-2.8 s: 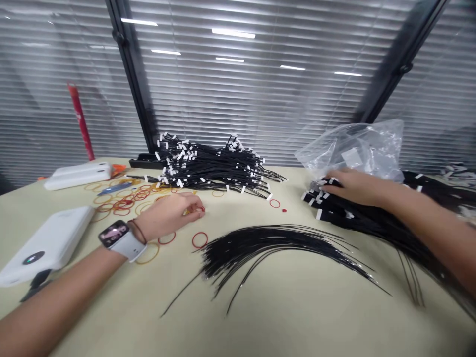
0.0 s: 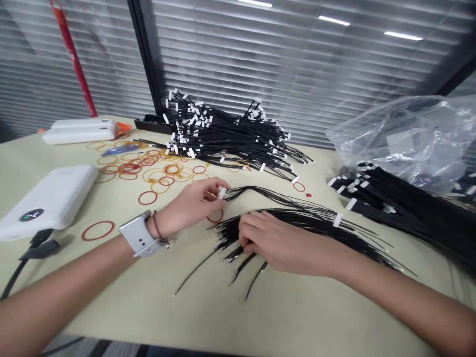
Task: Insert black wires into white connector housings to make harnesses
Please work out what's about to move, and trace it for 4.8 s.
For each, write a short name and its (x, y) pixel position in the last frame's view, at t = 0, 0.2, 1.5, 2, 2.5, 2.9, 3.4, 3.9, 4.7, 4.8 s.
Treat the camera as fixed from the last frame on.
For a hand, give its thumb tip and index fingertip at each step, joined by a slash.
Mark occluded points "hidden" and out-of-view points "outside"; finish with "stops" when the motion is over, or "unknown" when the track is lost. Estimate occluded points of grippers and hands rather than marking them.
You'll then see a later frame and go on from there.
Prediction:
black wire harness with white connectors: (281, 198) (284, 197) (299, 201) (296, 200) (297, 199) (299, 199) (298, 196) (302, 201) (308, 207) (308, 207)
single black wire: hidden (316, 226) (324, 224) (324, 222) (327, 221) (327, 220) (323, 219) (318, 220) (321, 224) (323, 224)
left hand: (226, 200)/(231, 191) (228, 201)/(232, 191) (237, 215)/(234, 206) (235, 208)/(233, 204) (236, 209)/(232, 202) (236, 208)/(232, 201) (235, 208)/(234, 199) (235, 212)/(238, 203) (240, 214)/(244, 208) (239, 215)/(244, 209)
right hand: (255, 242)/(253, 252) (255, 228)/(252, 233) (262, 211)/(261, 216) (262, 211)/(260, 216) (266, 208)/(263, 213) (265, 205)/(264, 212) (261, 209)/(262, 217) (261, 213)/(262, 219) (259, 216)/(260, 220) (259, 216)/(260, 220)

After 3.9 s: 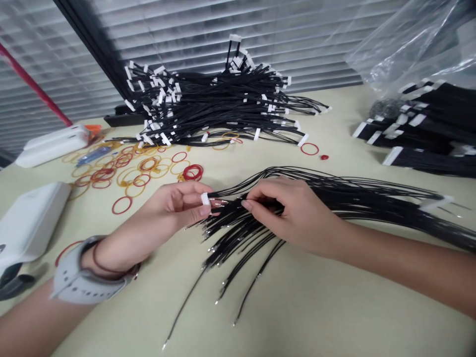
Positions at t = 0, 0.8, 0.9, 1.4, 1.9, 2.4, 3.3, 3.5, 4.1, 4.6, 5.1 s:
black wire harness with white connectors: (306, 175) (317, 183) (317, 183) (320, 183) (322, 185) (322, 185) (323, 188) stops
single black wire: (335, 200) (340, 205) (343, 205) stops
left hand: (215, 208)/(217, 196) (219, 211)/(224, 202) (219, 212)/(224, 202) (220, 211)/(224, 201) (219, 215)/(224, 206) (220, 218)/(226, 210) (223, 219)/(232, 211) (222, 218)/(230, 210) (223, 221)/(232, 208) (221, 219)/(230, 206) (225, 222)/(235, 211)
right hand: (248, 203)/(252, 211) (247, 207)/(251, 211) (246, 208)/(250, 212) (252, 211)/(252, 218) (252, 211)/(253, 219) (252, 213)/(253, 220) (253, 213)/(257, 220) (251, 214)/(256, 221) (250, 212)/(252, 219) stops

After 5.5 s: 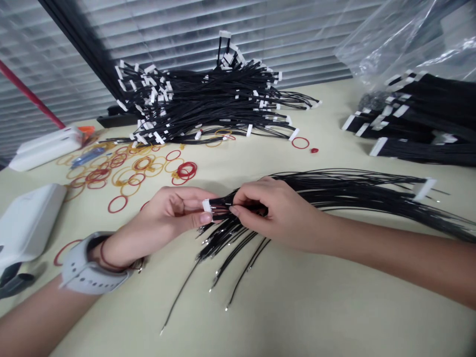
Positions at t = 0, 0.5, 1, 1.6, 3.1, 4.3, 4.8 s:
black wire harness with white connectors: (311, 178) (310, 178) (314, 178) (326, 182) (321, 178) (330, 179) (316, 176)
single black wire: (329, 196) (328, 196) (328, 196) (334, 197) (334, 194) (340, 195) hidden
left hand: (216, 216)/(226, 206) (219, 220)/(231, 205) (222, 222)/(234, 211) (221, 208)/(232, 196) (214, 200)/(220, 191) (222, 214)/(234, 199) (212, 195)/(217, 186)
right hand: (238, 209)/(240, 216) (237, 212)/(240, 220) (232, 215)/(236, 222) (237, 198)/(238, 205) (243, 199)/(231, 194) (243, 209)/(239, 221) (229, 248)/(228, 237)

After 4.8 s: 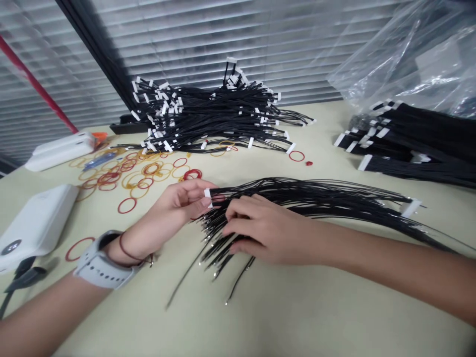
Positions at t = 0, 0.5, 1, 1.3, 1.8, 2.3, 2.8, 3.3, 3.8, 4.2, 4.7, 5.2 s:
black wire harness with white connectors: (306, 186) (300, 183) (300, 182) (300, 182) (304, 184) (310, 187) (297, 182) (302, 184) (304, 186) (306, 187) (309, 184) (311, 184)
left hand: (217, 199)/(222, 192) (211, 195)/(215, 188) (213, 198)/(216, 189) (216, 201)/(220, 190) (217, 207)/(223, 197) (224, 212)/(231, 201) (217, 199)/(222, 188) (222, 206)/(227, 194) (220, 207)/(227, 195) (221, 207)/(226, 197) stops
right hand: (231, 247)/(230, 238) (239, 201)/(240, 203) (248, 194)/(244, 197) (246, 195)/(243, 200) (245, 198)/(243, 202) (235, 213)/(236, 218) (240, 209)/(231, 214) (243, 203)/(231, 201) (243, 206)/(243, 207) (241, 210)/(238, 206) (243, 208)/(232, 205) (241, 214)/(228, 217)

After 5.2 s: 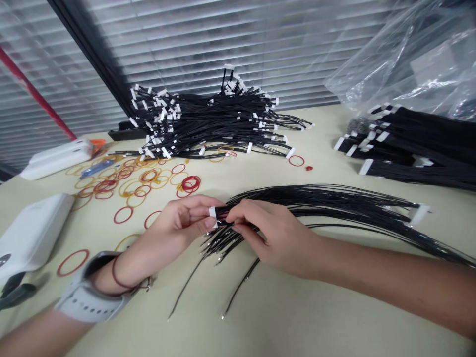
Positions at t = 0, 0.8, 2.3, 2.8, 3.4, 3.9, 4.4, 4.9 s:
right hand: (242, 224)/(229, 227) (243, 222)/(233, 222) (245, 227)/(235, 233) (245, 228)/(236, 225) (244, 220)/(241, 212) (242, 216)/(244, 197) (239, 213)/(246, 195) (237, 210)/(246, 195)

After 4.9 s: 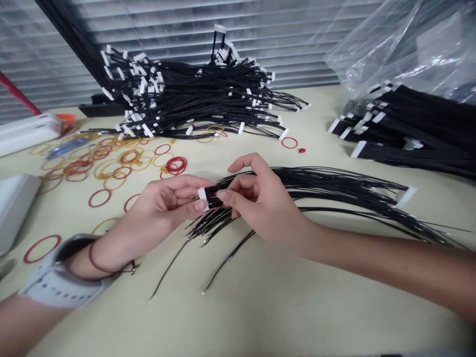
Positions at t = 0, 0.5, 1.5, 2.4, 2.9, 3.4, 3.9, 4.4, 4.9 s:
black wire harness with white connectors: (303, 177) (305, 175) (301, 175) (269, 174) (247, 179) (253, 175) stops
single black wire: hidden hidden hidden hidden hidden (319, 188) (311, 183) (309, 185) (302, 186)
left hand: (212, 205)/(218, 188) (213, 211)/(220, 193) (207, 202)/(209, 196) (173, 189)/(191, 180) (187, 179)/(191, 185) (199, 193)/(203, 192) (197, 198)/(200, 188) (199, 201)/(203, 192) (200, 200)/(211, 192)
right hand: (222, 191)/(232, 176) (225, 201)/(222, 202) (223, 201)/(214, 203) (214, 193)/(216, 195) (270, 231)/(230, 229) (252, 195)/(248, 200) (255, 193)/(247, 198) (255, 191)/(257, 202) (256, 194)/(259, 204)

